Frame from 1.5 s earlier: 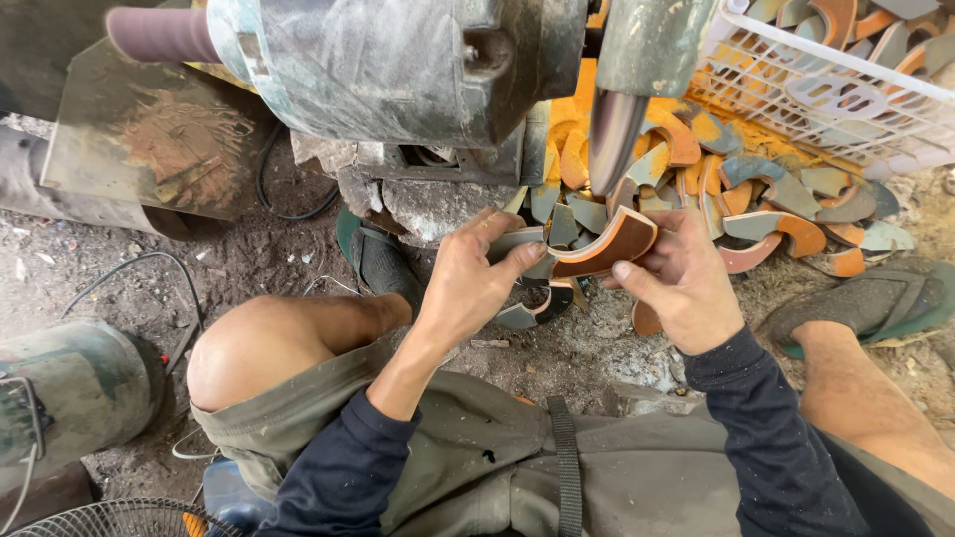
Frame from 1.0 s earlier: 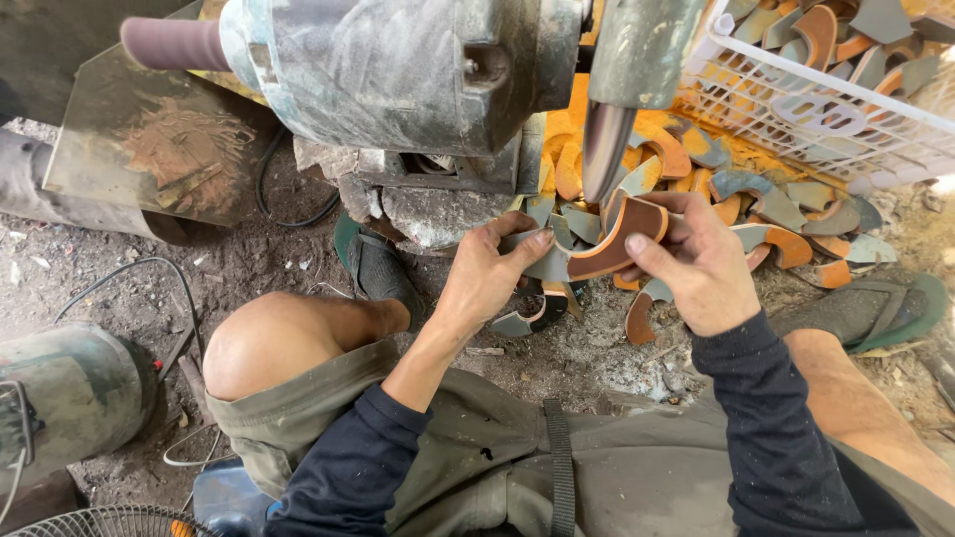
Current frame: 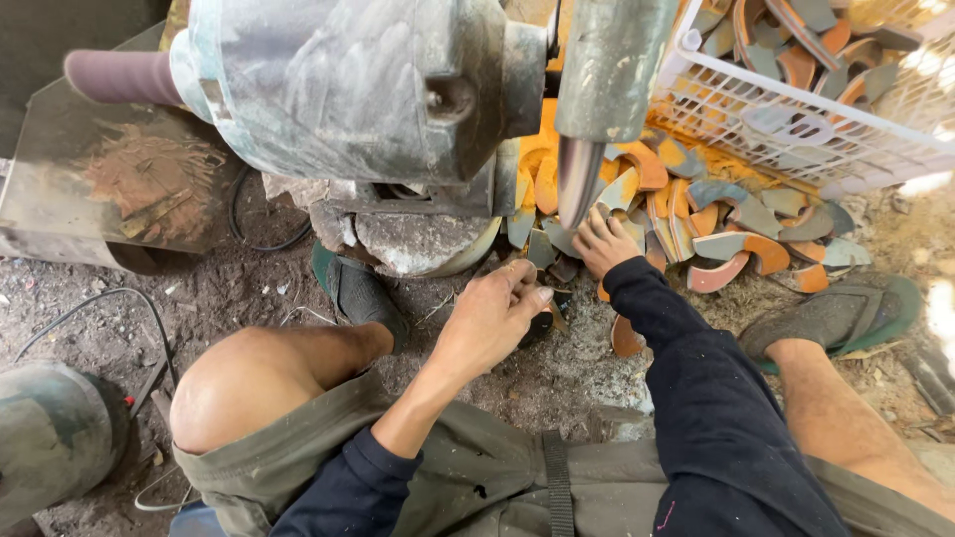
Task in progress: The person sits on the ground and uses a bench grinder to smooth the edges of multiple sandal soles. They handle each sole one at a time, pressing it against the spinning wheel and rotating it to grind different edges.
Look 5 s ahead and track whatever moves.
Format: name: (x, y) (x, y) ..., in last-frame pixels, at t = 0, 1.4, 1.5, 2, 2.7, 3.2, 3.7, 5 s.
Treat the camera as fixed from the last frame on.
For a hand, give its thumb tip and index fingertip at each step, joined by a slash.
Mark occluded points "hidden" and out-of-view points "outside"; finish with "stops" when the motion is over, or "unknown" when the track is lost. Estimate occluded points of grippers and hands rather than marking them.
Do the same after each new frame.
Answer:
curved dark brown and grey sole piece with orange striped edge: (615, 201) (635, 266) (635, 264) (638, 245) (631, 274) (616, 277) (607, 258) (617, 252)
left hand: (547, 293)/(528, 295) (667, 323)/(680, 313) (671, 320)/(686, 318) (669, 296)/(678, 292) (659, 326)/(669, 320) (624, 343)/(613, 309) (620, 299)/(596, 264) (668, 293)/(658, 279)
right hand: (590, 249)/(582, 233) (616, 225)/(598, 195) (611, 220)/(596, 193) (613, 190)/(594, 165) (605, 221)/(587, 201) (645, 231)/(614, 216) (622, 243)/(625, 219) (619, 227)/(604, 196)

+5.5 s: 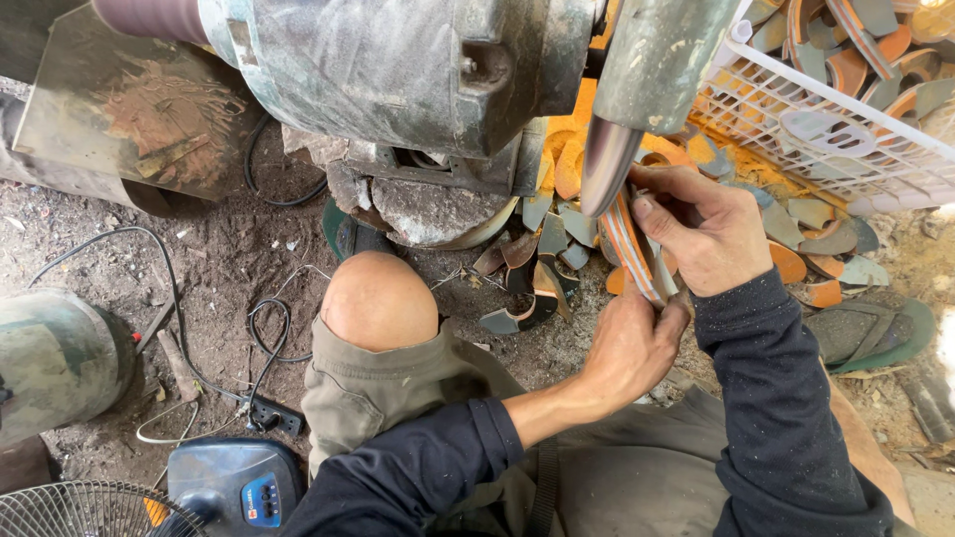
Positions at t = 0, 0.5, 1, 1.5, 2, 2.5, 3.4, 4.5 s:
curved dark brown and grey sole piece with orange striped edge: (633, 246) (627, 250) (615, 242) (615, 237) (619, 224) (618, 219) (679, 213) (645, 183)
left hand: (673, 304)/(664, 300) (664, 309)/(651, 325) (638, 302)/(627, 312) (632, 288)/(621, 292) (632, 273)/(620, 290) (633, 264)/(617, 283) (593, 307)/(570, 261) (619, 221)/(629, 229)
right hand: (642, 208)/(634, 180) (643, 202)/(639, 170) (639, 197)/(642, 161) (644, 187)/(650, 148) (649, 167)/(655, 144) (648, 161)/(659, 140) (670, 245)/(668, 233) (700, 164)/(675, 168)

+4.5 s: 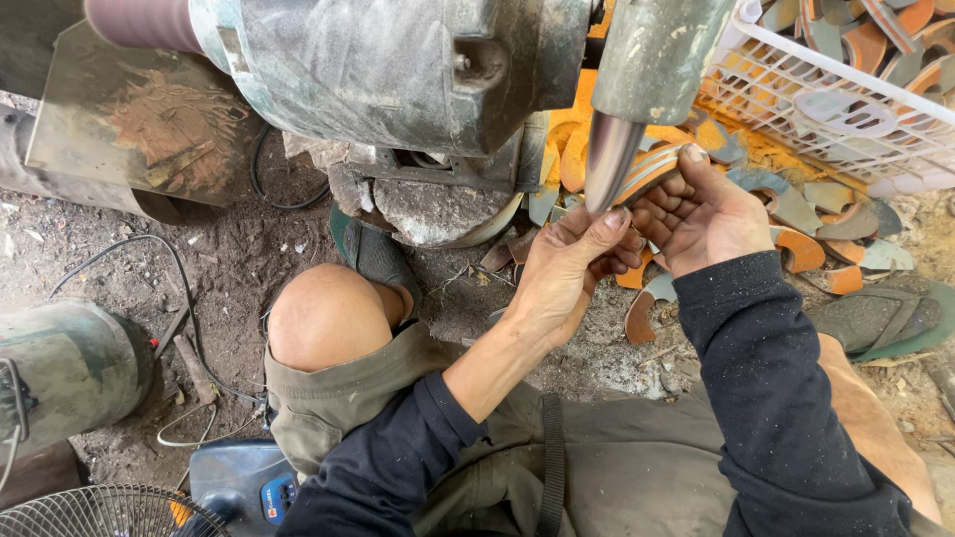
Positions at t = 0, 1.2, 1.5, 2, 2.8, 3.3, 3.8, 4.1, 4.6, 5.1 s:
curved dark brown and grey sole piece with orange striped edge: (642, 176) (645, 162) (638, 170) (627, 192) (617, 224) (616, 234) (651, 265) (634, 253) (605, 214) (607, 209)
left hand: (615, 217)/(626, 224) (623, 214)/(653, 217) (626, 221)/(655, 218) (630, 233)/(659, 228) (636, 260)/(662, 252) (634, 277)/(659, 261) (590, 302)/(575, 239) (585, 286)/(576, 255) (577, 254)/(560, 241) (578, 245)/(564, 233)
right hand: (699, 154)/(673, 159) (676, 125)/(669, 140) (666, 131)/(664, 140) (651, 140)/(647, 133) (630, 175)/(646, 177) (627, 194)/(646, 194) (683, 209)/(649, 240) (748, 182)/(661, 214) (629, 217)/(678, 148) (630, 203)/(679, 138)

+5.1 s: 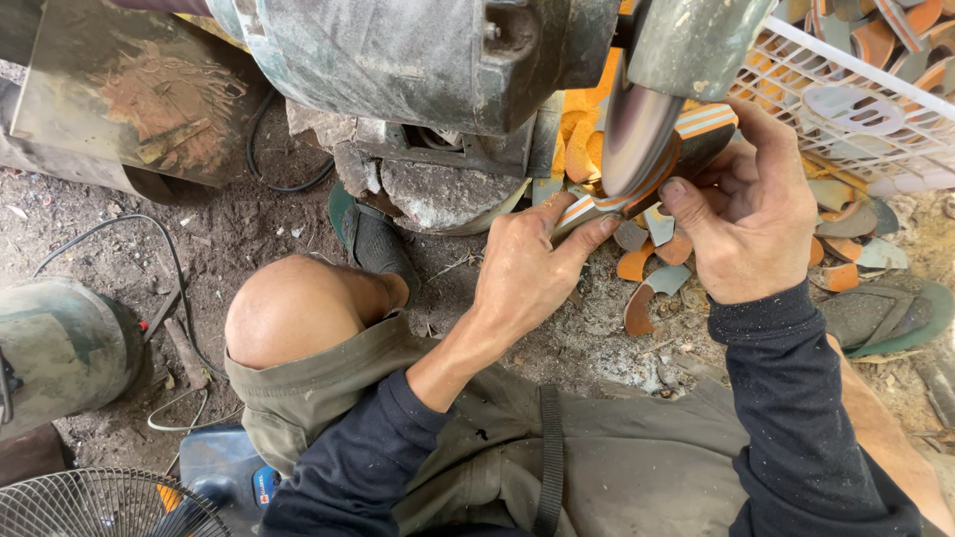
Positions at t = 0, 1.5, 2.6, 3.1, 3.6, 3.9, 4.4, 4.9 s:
curved dark brown and grey sole piece with orange striped edge: (645, 188) (632, 193) (618, 201) (614, 207) (623, 213) (639, 220) (661, 202) (654, 194)
left hand: (614, 223)/(596, 213) (601, 226)/(576, 227) (591, 233)/(562, 240) (586, 234)/(558, 237) (588, 279)/(573, 239) (584, 240)/(579, 221) (602, 212)/(595, 207) (595, 198)/(592, 207)
right hand: (668, 182)/(724, 115) (654, 189)/(697, 123) (638, 203)/(669, 143) (631, 213)/(655, 161) (640, 240)/(651, 189) (670, 220)/(684, 185) (692, 202)/(714, 105) (684, 182)/(711, 92)

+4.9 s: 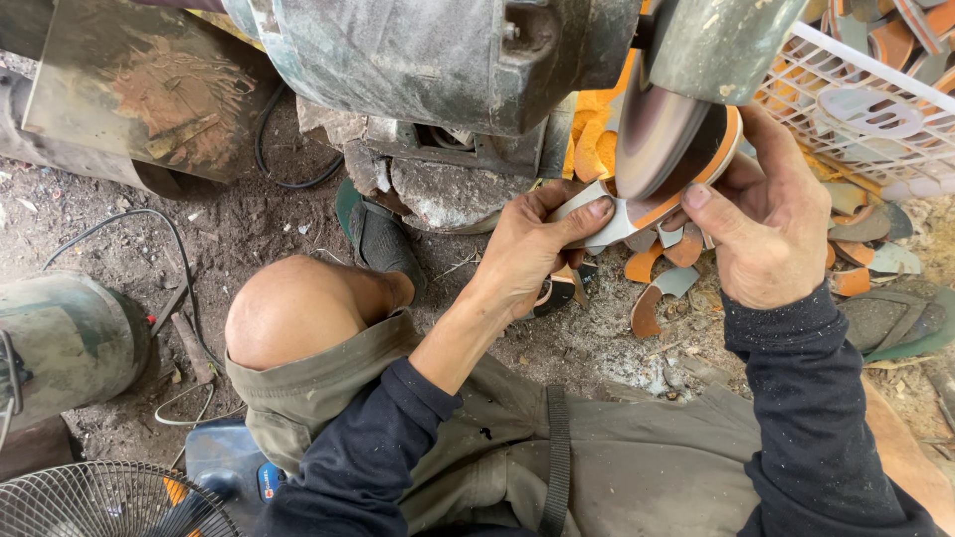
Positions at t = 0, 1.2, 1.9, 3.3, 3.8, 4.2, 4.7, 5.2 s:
curved dark brown and grey sole piece with orange striped edge: (664, 201) (652, 217) (655, 219) (644, 219) (633, 228) (633, 256) (755, 213) hidden
left hand: (604, 204)/(600, 212) (588, 204)/(584, 213) (586, 206)/(585, 213) (578, 195)/(577, 209) (570, 206)/(571, 216) (581, 235)/(567, 222) (580, 253)/(557, 229) (597, 251)/(583, 236)
right hand: (696, 190)/(725, 99) (674, 218)/(720, 137) (660, 235)/(716, 164) (653, 230)/(695, 161) (643, 242)/(685, 176) (659, 270)/(692, 209) (837, 192)/(822, 194) (668, 300)/(664, 280)

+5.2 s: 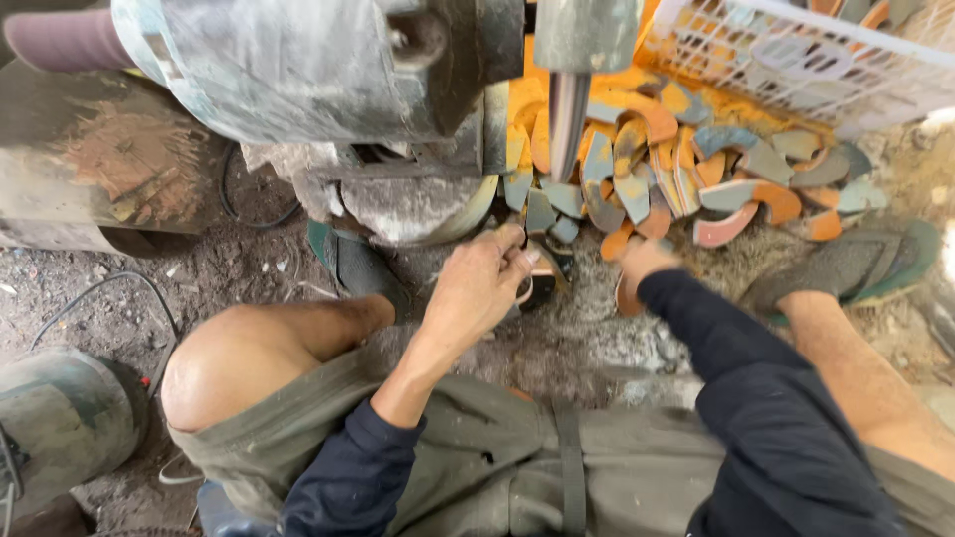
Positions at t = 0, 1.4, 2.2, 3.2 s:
curved reddish-brown and grey sole piece: (628, 292) (630, 255) (621, 225) (596, 258)
left hand: (534, 254)/(522, 242) (642, 304)/(649, 293) (640, 258)/(644, 247) (606, 318)/(601, 303)
right hand: (639, 286)/(633, 267) (617, 212)/(608, 173) (591, 160)/(575, 142) (621, 220)/(596, 206)

